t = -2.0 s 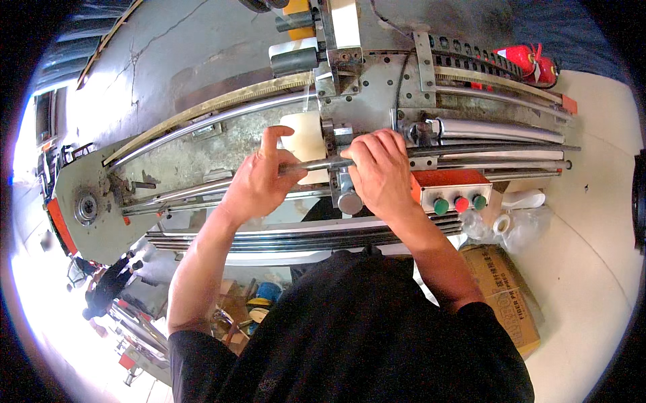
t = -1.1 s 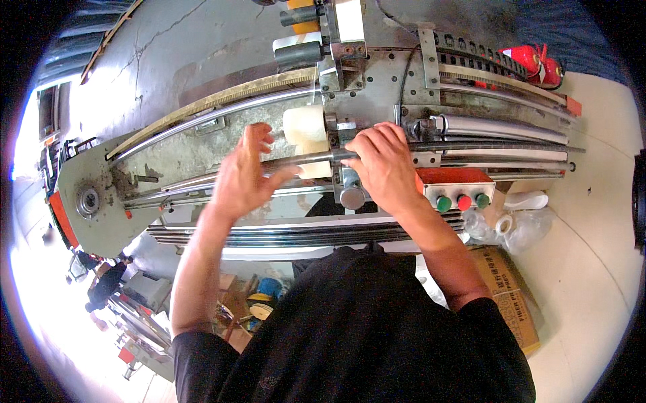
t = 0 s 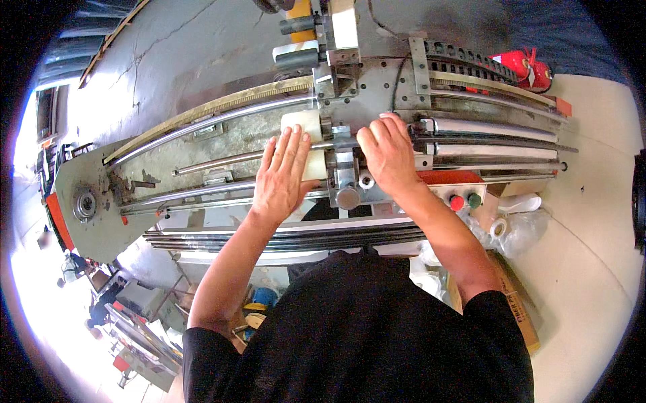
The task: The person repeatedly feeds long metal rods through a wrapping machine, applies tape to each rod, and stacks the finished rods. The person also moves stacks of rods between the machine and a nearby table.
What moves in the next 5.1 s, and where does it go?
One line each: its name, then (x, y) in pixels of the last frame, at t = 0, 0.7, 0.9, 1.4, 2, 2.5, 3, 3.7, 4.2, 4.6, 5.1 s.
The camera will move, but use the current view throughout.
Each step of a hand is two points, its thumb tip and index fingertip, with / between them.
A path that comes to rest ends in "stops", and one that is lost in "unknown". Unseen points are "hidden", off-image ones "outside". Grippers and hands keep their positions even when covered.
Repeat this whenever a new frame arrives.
long black-wrapped metal rod: (373, 141) (399, 133) (404, 129) (377, 131) (353, 125) (338, 135) (240, 154) (176, 164) (174, 168) (174, 160) (203, 105)
left hand: (314, 183)/(306, 134) (303, 173)/(298, 133) (305, 172)/(296, 133) (315, 167)/(305, 128) (312, 161)/(299, 118) (294, 175)/(282, 129) (222, 189)/(197, 150) (130, 211)/(107, 186) (133, 212)/(111, 194) (120, 199)/(104, 182) (129, 167)/(127, 162)
right hand: (367, 143)/(367, 139) (361, 142)/(362, 136) (411, 180)/(420, 162) (455, 208)/(469, 194) (326, 250)/(329, 233) (357, 249)/(354, 235) (250, 274)/(247, 261) (203, 285)/(188, 269) (399, 110)/(436, 91) (430, 103)/(445, 81) (449, 92)/(464, 84)

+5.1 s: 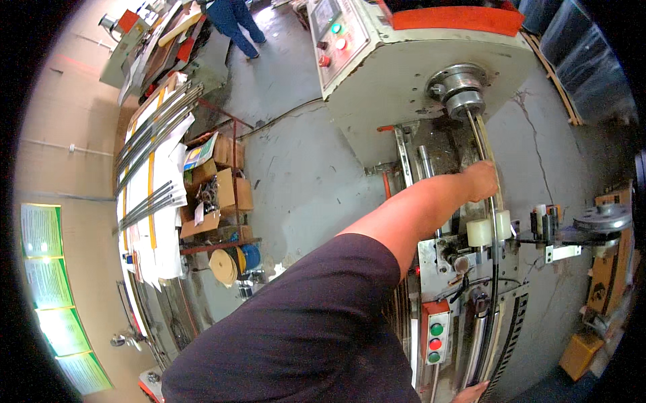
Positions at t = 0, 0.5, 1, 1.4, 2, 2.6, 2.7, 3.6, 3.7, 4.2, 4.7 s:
long black-wrapped metal rod: (496, 264) (485, 257) (479, 255) (480, 254) (482, 260) (484, 269) (485, 269) (479, 248) (479, 247) (478, 242) (474, 234)
left hand: (473, 191)/(478, 190) (458, 171)/(462, 169) (451, 173)/(459, 168) (457, 185)/(468, 180) (446, 155)/(458, 150) (453, 186)/(468, 182) (455, 195)/(470, 191) (438, 156)/(449, 148) (444, 174)/(456, 166) (453, 206)/(464, 200) (428, 128)/(436, 120)
right hand: (482, 377)/(484, 380) (489, 368)/(494, 368) (479, 361)/(488, 359) (480, 350)/(490, 348) (479, 330)/(492, 329) (480, 318)/(494, 321) (480, 311)/(494, 314) (479, 302)/(493, 306) (477, 297)/(492, 301) (471, 255)/(488, 261) (473, 253)/(489, 261)

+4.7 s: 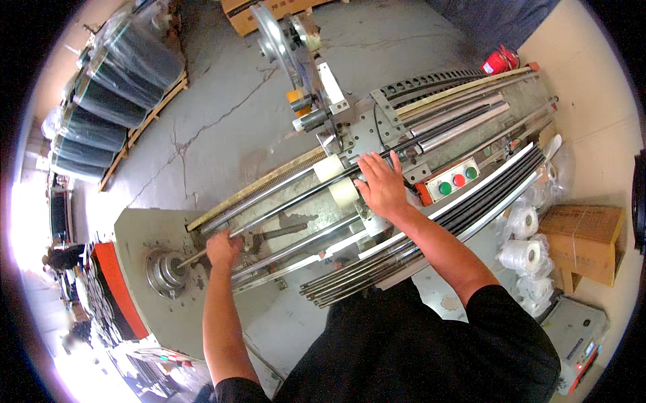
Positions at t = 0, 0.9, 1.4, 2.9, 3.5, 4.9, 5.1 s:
long black-wrapped metal rod: (337, 178) (327, 181) (307, 191) (310, 193) (300, 198) (279, 207) (282, 205)
left hand: (239, 242)/(228, 233) (299, 208)/(291, 198) (220, 247)/(212, 245) (232, 249)/(219, 242) (327, 204)/(310, 187) (329, 201)/(316, 185) (311, 206)/(302, 194)

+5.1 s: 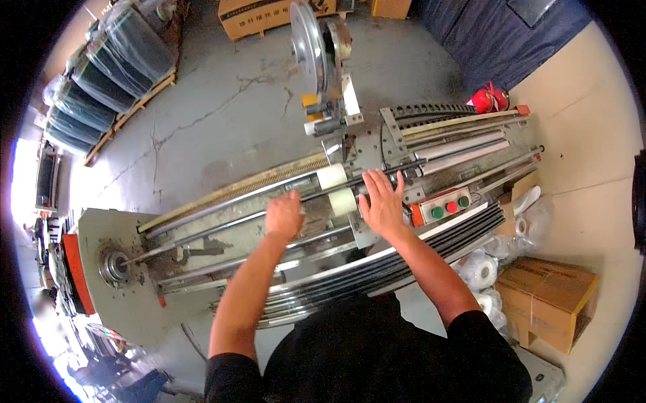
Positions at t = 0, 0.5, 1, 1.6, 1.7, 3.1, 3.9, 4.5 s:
long black-wrapped metal rod: (273, 211) (258, 214) (235, 224) (270, 211) (270, 210) (265, 219) (252, 222) (246, 223)
left hand: (301, 216)/(294, 202) (213, 239)/(205, 238) (310, 218)/(298, 200) (232, 235)/(223, 232) (236, 232)/(226, 231) (221, 242)/(211, 238) (328, 213)/(319, 195) (332, 212)/(326, 194)
right hand: (363, 198)/(368, 177) (365, 191)/(369, 172) (372, 191)/(373, 169) (362, 196)/(366, 175) (361, 197)/(365, 174) (342, 154)/(345, 153) (326, 161)/(335, 161) (351, 162)/(348, 168)

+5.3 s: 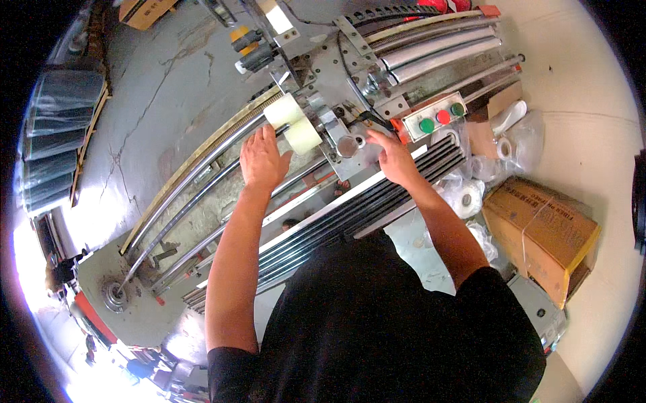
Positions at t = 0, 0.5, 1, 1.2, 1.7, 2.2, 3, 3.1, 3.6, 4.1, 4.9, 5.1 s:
long black-wrapped metal rod: (194, 199) (192, 203) (188, 206) (187, 206) (184, 208) (189, 210) (194, 214) (195, 214) (197, 215) (198, 210) stops
small white tape roll: (360, 141) (358, 141) (371, 153) (326, 156) (288, 136) (280, 124) (275, 117) (293, 134) (282, 127) (296, 166) (359, 144) (361, 148)
left hand: (287, 153)/(271, 135) (280, 140)/(253, 110) (287, 123)/(268, 108) (283, 126)/(266, 111) (279, 125)/(279, 135) (284, 131)/(286, 142) (278, 134)/(269, 134) (276, 135)/(268, 135) (281, 137)/(274, 134) (282, 136)/(283, 142) (277, 144)/(273, 142) (278, 147)/(274, 145)
right hand: (380, 150)/(369, 132) (365, 147)/(354, 139) (372, 163)/(378, 149) (326, 168)/(335, 153) (288, 143)/(301, 135) (291, 123)/(293, 119) (289, 102)/(283, 109) (302, 122)/(299, 130) (296, 122)/(282, 114) (291, 153)/(288, 166) (355, 151)/(353, 138) (363, 164)/(358, 143)

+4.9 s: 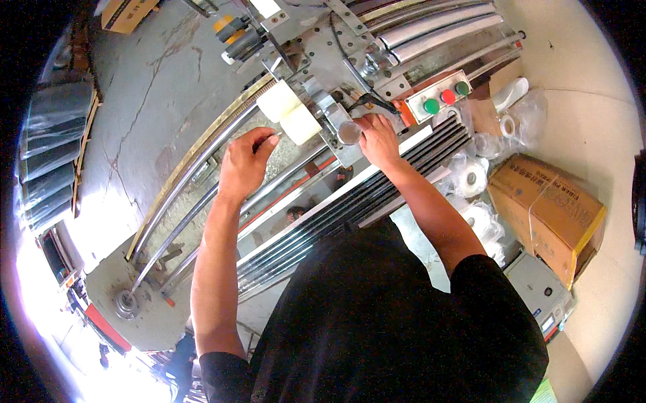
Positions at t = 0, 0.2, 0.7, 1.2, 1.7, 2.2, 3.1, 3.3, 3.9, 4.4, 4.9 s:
long black-wrapped metal rod: (202, 203) (202, 206) (208, 214) (219, 204) (321, 228) (340, 231) (316, 246) (316, 246) hidden hidden hidden
bundle of wrapped metal rods: (335, 214) (335, 214) (335, 214) (335, 214) (335, 214) (335, 214) (278, 266) (267, 273) (264, 277) (271, 278) (245, 305)
left hand: (275, 137)/(271, 135) (276, 141)/(272, 138) (278, 159)/(276, 147) (147, 258)/(153, 254) (272, 252)/(274, 251) (306, 244)/(313, 246) (207, 306)/(212, 307) (204, 297)/(208, 292) (203, 297)/(208, 291) (205, 304)/(208, 304) (187, 331)/(189, 328)
right hand: (359, 135)/(356, 121) (368, 148)/(361, 127) (235, 193)/(234, 182) (250, 164)/(257, 172) (473, 116)/(463, 115) (460, 135)/(456, 142) (395, 197)/(396, 190) (380, 224)/(381, 220) (331, 253)/(332, 249) (343, 258)/(344, 248) (353, 226)/(333, 214)

